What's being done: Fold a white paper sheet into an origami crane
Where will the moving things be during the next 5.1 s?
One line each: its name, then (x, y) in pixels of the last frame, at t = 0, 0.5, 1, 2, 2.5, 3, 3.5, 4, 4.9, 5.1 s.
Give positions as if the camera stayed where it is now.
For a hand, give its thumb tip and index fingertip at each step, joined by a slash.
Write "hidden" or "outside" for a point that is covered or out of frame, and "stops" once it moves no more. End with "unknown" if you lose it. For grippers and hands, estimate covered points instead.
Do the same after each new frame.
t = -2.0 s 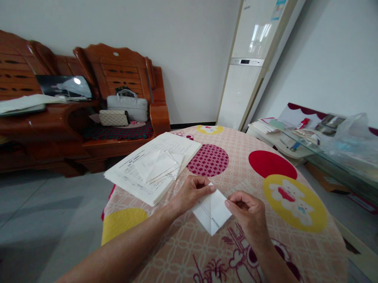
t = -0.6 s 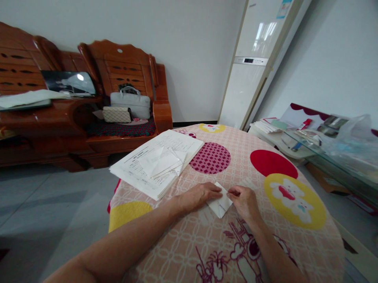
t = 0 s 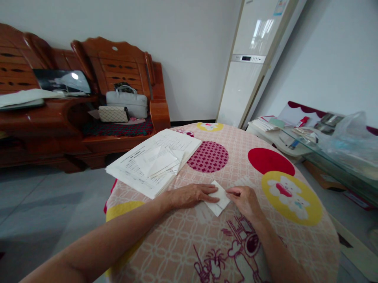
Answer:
folded white origami paper: (219, 200) (219, 198) (215, 198) (217, 196) (217, 197) (217, 199) (212, 205) (213, 189) (216, 193) (217, 195)
left hand: (207, 201)/(222, 202) (210, 214)/(224, 206) (211, 229)/(225, 214) (208, 229)/(224, 223) (207, 228)/(225, 226) (211, 209)/(219, 188) (215, 191)/(216, 180) (213, 187)/(209, 170) (210, 193)/(208, 172) (208, 196)/(210, 172)
right hand: (229, 194)/(225, 192) (231, 194)/(220, 192) (220, 196)/(211, 185) (232, 192)/(223, 186) (223, 188)/(224, 192) (222, 185)/(224, 189) (218, 191)/(220, 194) (223, 183)/(223, 187) (225, 190)/(226, 195) (227, 191)/(228, 198)

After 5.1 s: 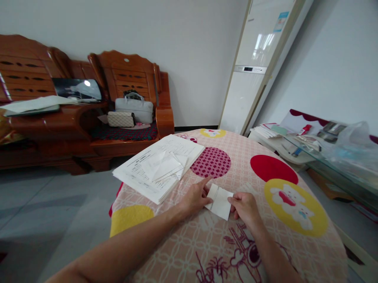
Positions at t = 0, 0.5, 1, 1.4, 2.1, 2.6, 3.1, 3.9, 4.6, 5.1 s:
left hand: (211, 202)/(212, 178) (211, 203)/(221, 205) (217, 214)/(220, 209) (217, 215)/(220, 210) (213, 205)/(212, 207) (213, 203)/(212, 206) (214, 203)/(211, 205) (211, 206)/(208, 206) (208, 203)/(206, 206) (213, 210)/(224, 208)
right hand: (229, 198)/(230, 205) (231, 203)/(222, 202) (230, 221)/(223, 212) (229, 216)/(226, 218) (229, 204)/(227, 209) (227, 201)/(226, 207) (227, 202)/(228, 208) (227, 203)/(227, 207) (227, 202)/(228, 207) (228, 201)/(230, 210)

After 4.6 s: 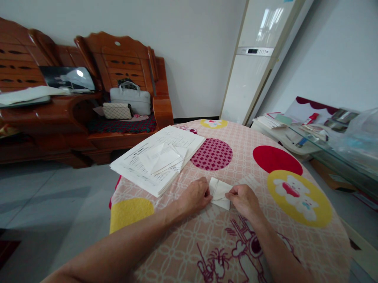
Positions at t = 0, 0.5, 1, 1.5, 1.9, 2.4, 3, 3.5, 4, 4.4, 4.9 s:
left hand: (209, 195)/(207, 198) (214, 202)/(225, 200) (216, 203)/(226, 200) (215, 203)/(224, 200) (210, 204)/(219, 203) (198, 195)/(207, 195) (201, 199)/(215, 200) (203, 203)/(212, 205) (202, 202)/(211, 205) (200, 183)/(208, 183) (225, 193)/(228, 189)
right hand: (228, 194)/(229, 199) (229, 193)/(232, 201) (231, 197)/(232, 202) (235, 198)/(236, 201) (224, 194)/(220, 193) (221, 196)/(219, 194) (217, 197)/(218, 195) (219, 197)/(220, 195) (226, 198)/(227, 195) (232, 199)/(232, 197) (232, 199)/(232, 199)

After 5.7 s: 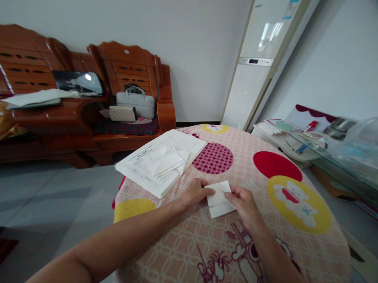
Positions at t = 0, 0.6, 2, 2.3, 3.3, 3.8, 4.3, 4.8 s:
left hand: (214, 192)/(212, 194) (212, 200)/(217, 202) (211, 208)/(211, 211) (210, 208)/(209, 208) (209, 204)/(206, 209) (208, 205)/(208, 203) (210, 205)/(218, 201) (215, 206)/(217, 211)
right hand: (225, 193)/(222, 193) (226, 198)/(221, 190) (222, 210)/(218, 214) (222, 205)/(220, 209) (220, 202)/(222, 207) (220, 201)/(221, 207) (220, 201)/(220, 206) (228, 204)/(224, 207)

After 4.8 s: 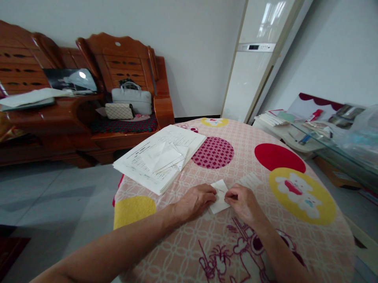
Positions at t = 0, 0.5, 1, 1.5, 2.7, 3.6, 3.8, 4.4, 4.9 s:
folded white origami paper: (219, 197) (222, 197) (221, 196) (221, 195) (217, 196) (218, 197) (219, 197) (224, 190) (217, 199)
left hand: (216, 201)/(217, 205) (216, 209)/(224, 204) (216, 210)/(227, 205) (217, 210)/(228, 204) (208, 206)/(216, 209) (208, 214)/(221, 198) (211, 215)/(221, 202) (215, 187)/(218, 188) (215, 188)/(214, 186)
right hand: (229, 198)/(225, 201) (239, 199)/(235, 203) (235, 201)/(234, 205) (233, 200)/(234, 204) (223, 201)/(223, 200) (229, 203)/(227, 202) (230, 201)/(227, 202) (228, 192)/(229, 193) (225, 198)/(233, 209)

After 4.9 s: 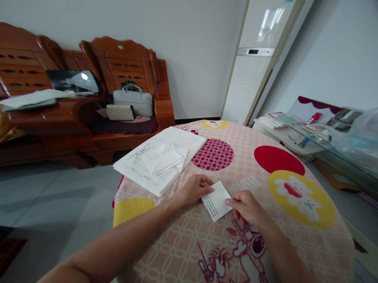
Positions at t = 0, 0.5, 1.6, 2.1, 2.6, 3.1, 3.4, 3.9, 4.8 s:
left hand: (215, 190)/(213, 188) (214, 205)/(219, 202) (210, 213)/(212, 213) (210, 204)/(209, 208) (208, 204)/(207, 207) (206, 205)/(206, 208) (208, 212)/(210, 215) (203, 216)/(212, 212) (200, 208)/(213, 210)
right hand: (225, 200)/(232, 211) (228, 203)/(235, 212) (221, 216)/(219, 215) (223, 207)/(220, 213) (221, 202)/(221, 210) stops

